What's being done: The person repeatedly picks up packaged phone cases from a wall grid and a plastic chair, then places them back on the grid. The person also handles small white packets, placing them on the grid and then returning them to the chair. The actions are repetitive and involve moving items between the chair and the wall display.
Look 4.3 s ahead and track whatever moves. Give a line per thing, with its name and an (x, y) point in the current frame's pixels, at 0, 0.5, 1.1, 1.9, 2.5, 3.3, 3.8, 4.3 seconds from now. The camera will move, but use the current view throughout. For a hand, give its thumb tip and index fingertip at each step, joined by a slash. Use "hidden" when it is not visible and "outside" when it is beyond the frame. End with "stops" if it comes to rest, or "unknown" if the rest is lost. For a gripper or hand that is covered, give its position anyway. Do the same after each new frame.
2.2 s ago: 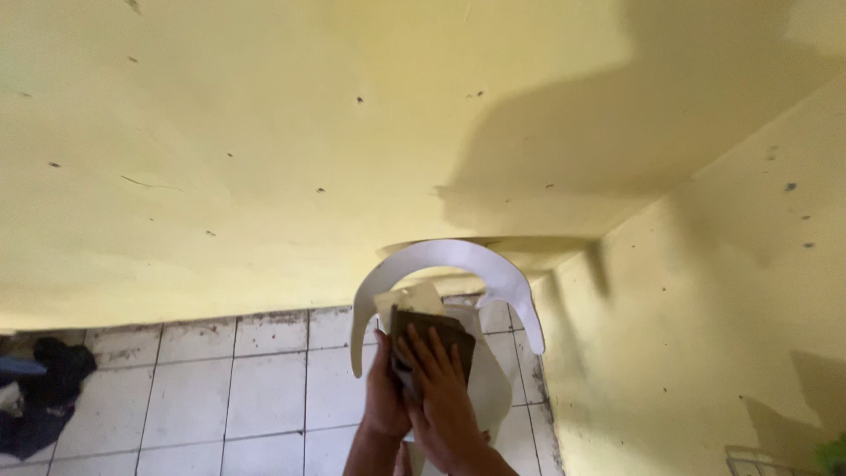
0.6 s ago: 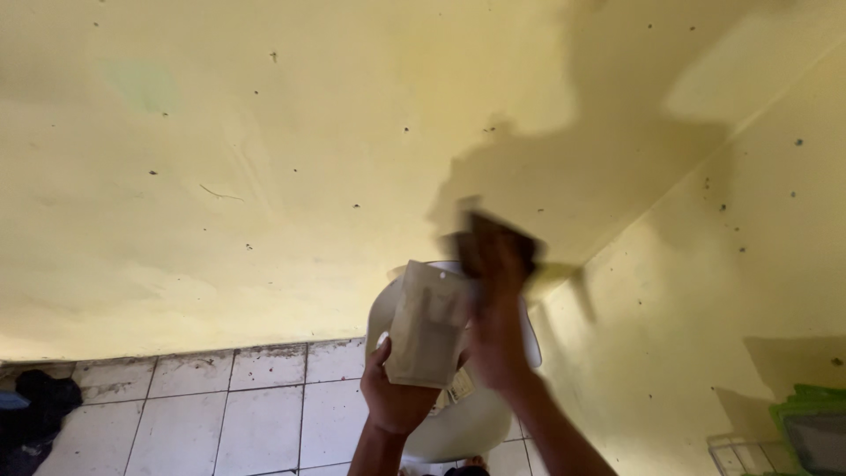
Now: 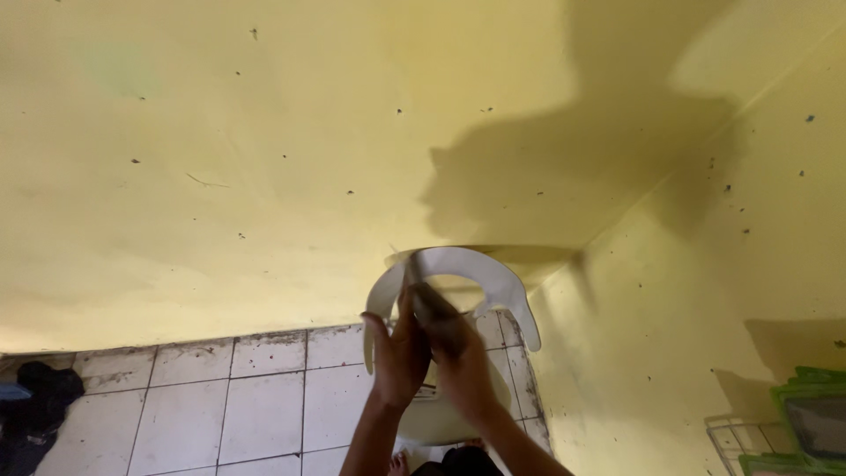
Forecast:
dark brown wiping cloth: (434, 311) (492, 344) (455, 362) (440, 401) stops
white packet with black battery: (410, 284) (441, 333) (390, 375) outside outside outside hidden hidden
left hand: (363, 310)/(416, 276) (419, 332)/(403, 310) (377, 385)/(369, 378) outside outside outside unknown
right hand: (431, 324)/(434, 302) (478, 341)/(471, 340) (463, 368)/(470, 354) (328, 454)/(335, 447) outside outside unknown

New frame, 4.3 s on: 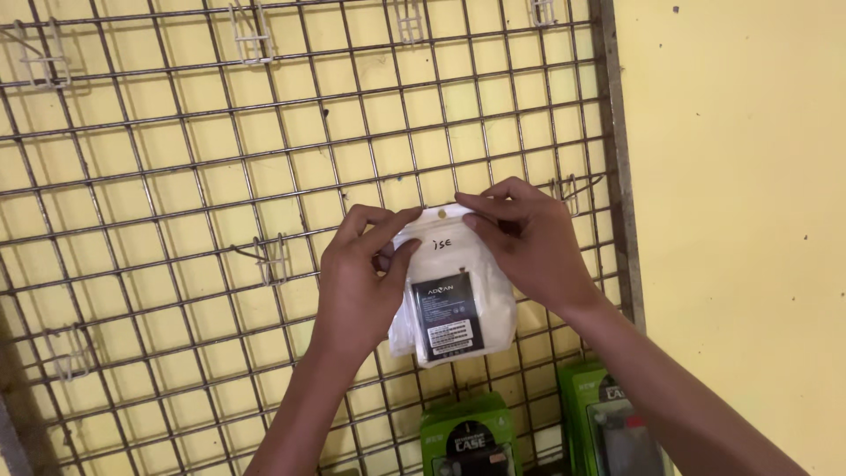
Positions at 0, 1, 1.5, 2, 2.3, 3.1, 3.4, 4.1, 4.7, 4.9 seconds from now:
left hand: (414, 245)/(421, 213) (446, 322)/(407, 270) outside outside outside outside outside outside outside outside
right hand: (470, 220)/(458, 196) (499, 323)/(488, 269) outside outside outside outside outside outside outside outside

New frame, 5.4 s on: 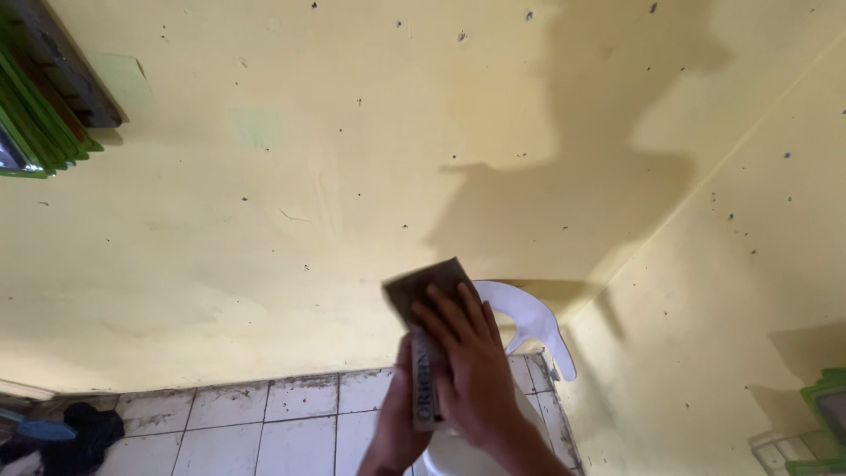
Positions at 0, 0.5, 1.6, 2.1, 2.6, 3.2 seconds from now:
dark brown wiping cloth: (430, 297) (423, 294) (420, 363) (465, 339) (498, 366) (493, 373)
cream battery packet with blue ORIGINAL lettering: (426, 373) (420, 363) (412, 419) (444, 412) (452, 436) (441, 475)
left hand: (395, 369)/(417, 333) (423, 375)/(420, 339) (392, 379)/(426, 356) (416, 391)/(453, 385) (434, 409)/(452, 403) (436, 466)/(396, 439)
right hand: (433, 355)/(417, 303) (440, 341)/(435, 304) (412, 431)/(397, 381) (477, 380)/(473, 354) (494, 395)/(499, 383) (443, 424)/(440, 441)

